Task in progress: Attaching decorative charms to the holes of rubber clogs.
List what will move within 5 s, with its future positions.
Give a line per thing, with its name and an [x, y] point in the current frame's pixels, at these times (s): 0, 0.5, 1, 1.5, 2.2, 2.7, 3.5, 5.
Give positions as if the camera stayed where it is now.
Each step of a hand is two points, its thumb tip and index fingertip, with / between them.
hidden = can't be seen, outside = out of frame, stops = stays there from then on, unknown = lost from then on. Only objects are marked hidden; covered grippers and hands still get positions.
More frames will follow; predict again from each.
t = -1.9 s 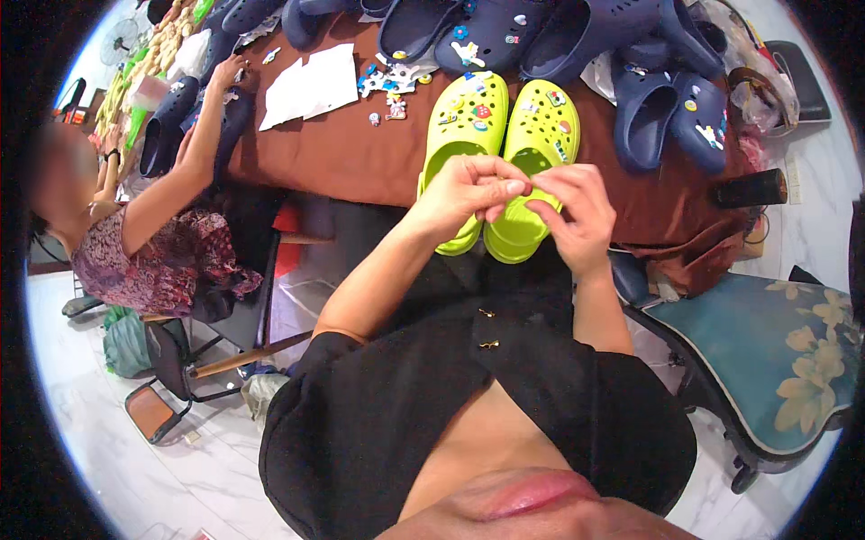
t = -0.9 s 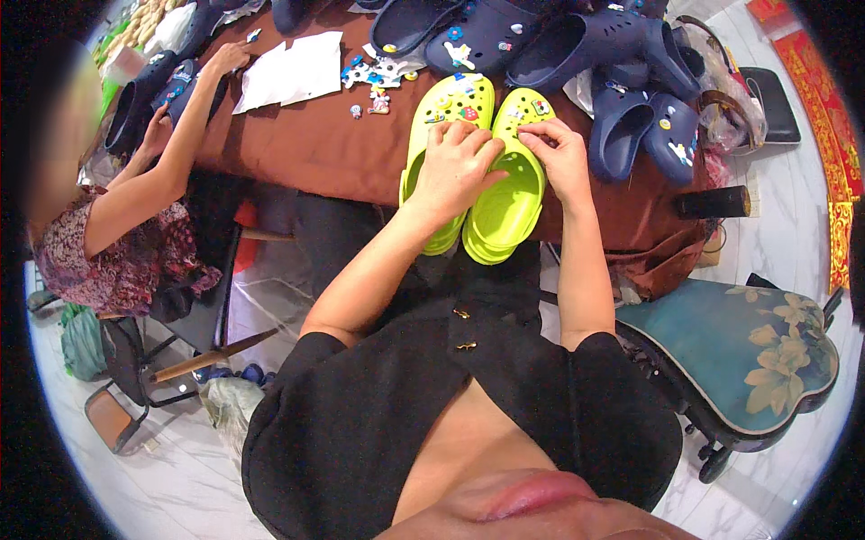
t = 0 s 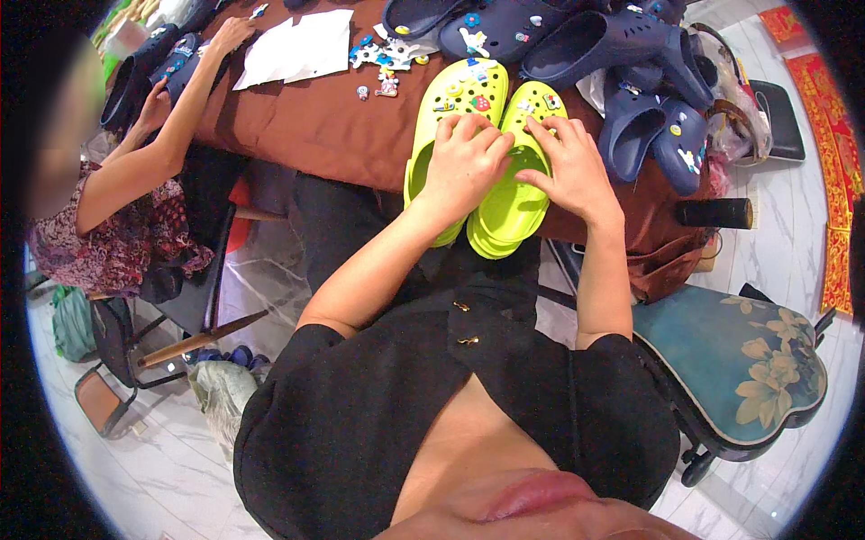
left hand: [505, 162]/[511, 140] [504, 162]/[512, 140] [504, 160]/[511, 140] [500, 154]/[508, 142] [500, 152]/[506, 140] [502, 151]/[507, 141] [504, 156]/[507, 142] [363, 71]/[356, 57]
right hand: [522, 176]/[531, 130] [530, 157]/[531, 128] [534, 151]/[532, 137] [532, 151]/[533, 140] [526, 148]/[532, 148] [529, 153]/[532, 146] [531, 149]/[529, 131] [580, 154]/[578, 148]

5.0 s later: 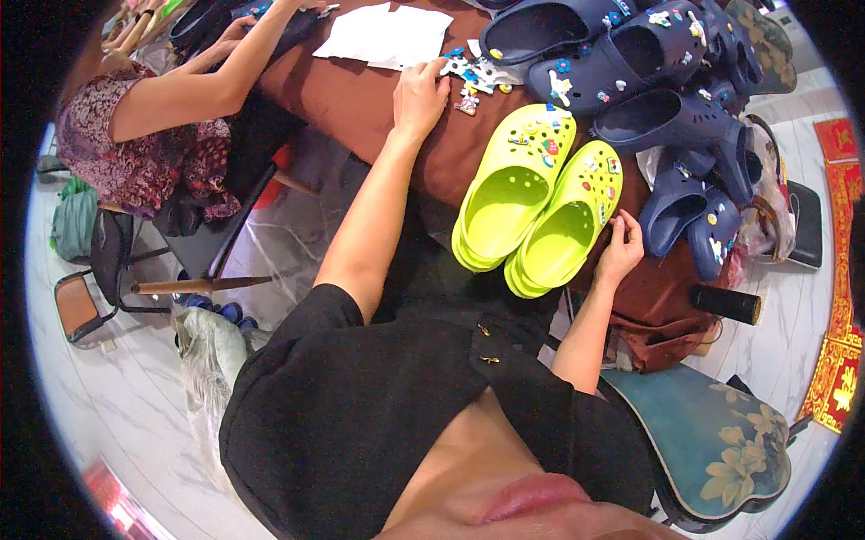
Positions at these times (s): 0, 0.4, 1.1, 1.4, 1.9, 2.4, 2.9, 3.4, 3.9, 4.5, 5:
lime green clog: [511, 186] [511, 186] [511, 186] [511, 186] [511, 186] [511, 186] [511, 186] [511, 186] [511, 186] [511, 186] [521, 172]
blue flower charm: hidden hidden hidden hidden hidden hidden hidden hidden [553, 176] [602, 211] [596, 180]
left hand: [446, 80]/[444, 64] [446, 76]/[440, 64] [426, 64]/[421, 69] [429, 65]/[424, 60] [431, 66]/[428, 62] [447, 75]/[450, 64] [461, 78]/[469, 65] [451, 56]/[450, 56] [546, 176]/[547, 175] [548, 213]/[554, 203] [541, 235]/[556, 215]
right hand: [621, 219]/[621, 213] [617, 218]/[617, 212] [615, 218]/[616, 212] [614, 218]/[617, 212] [612, 218]/[614, 212] [611, 217]/[613, 211] [611, 217]/[613, 211] [618, 220]/[618, 212] [575, 230]/[592, 218] [600, 221]/[609, 220] [597, 189]/[603, 186]

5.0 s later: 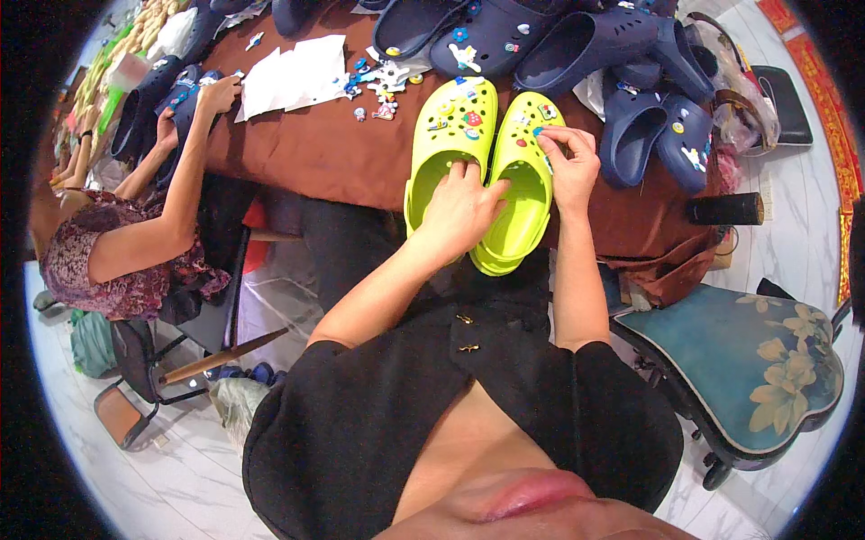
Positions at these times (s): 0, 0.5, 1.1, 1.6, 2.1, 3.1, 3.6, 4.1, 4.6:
right hand: [541, 141]/[546, 135] [550, 147]/[545, 137] [561, 148]/[549, 130] [558, 153]/[546, 136] [557, 157]/[542, 141] [586, 163]/[582, 148] [573, 168]/[572, 157] [556, 116]/[554, 104] [499, 143]/[501, 135]

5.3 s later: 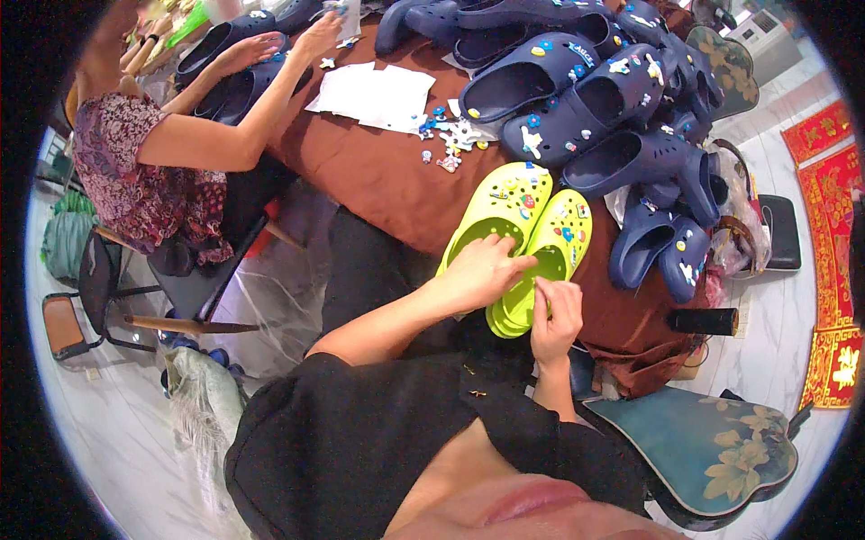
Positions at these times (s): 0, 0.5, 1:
lime green clog: [495, 229] [492, 235] [511, 260]
lime green clog: [546, 259] [549, 254] [574, 259]
left hand: [517, 279]/[532, 260] [429, 143]/[433, 133] [426, 153]/[427, 144]
right hand: [543, 292]/[544, 283] [495, 271]/[509, 243] [544, 272]/[548, 282]

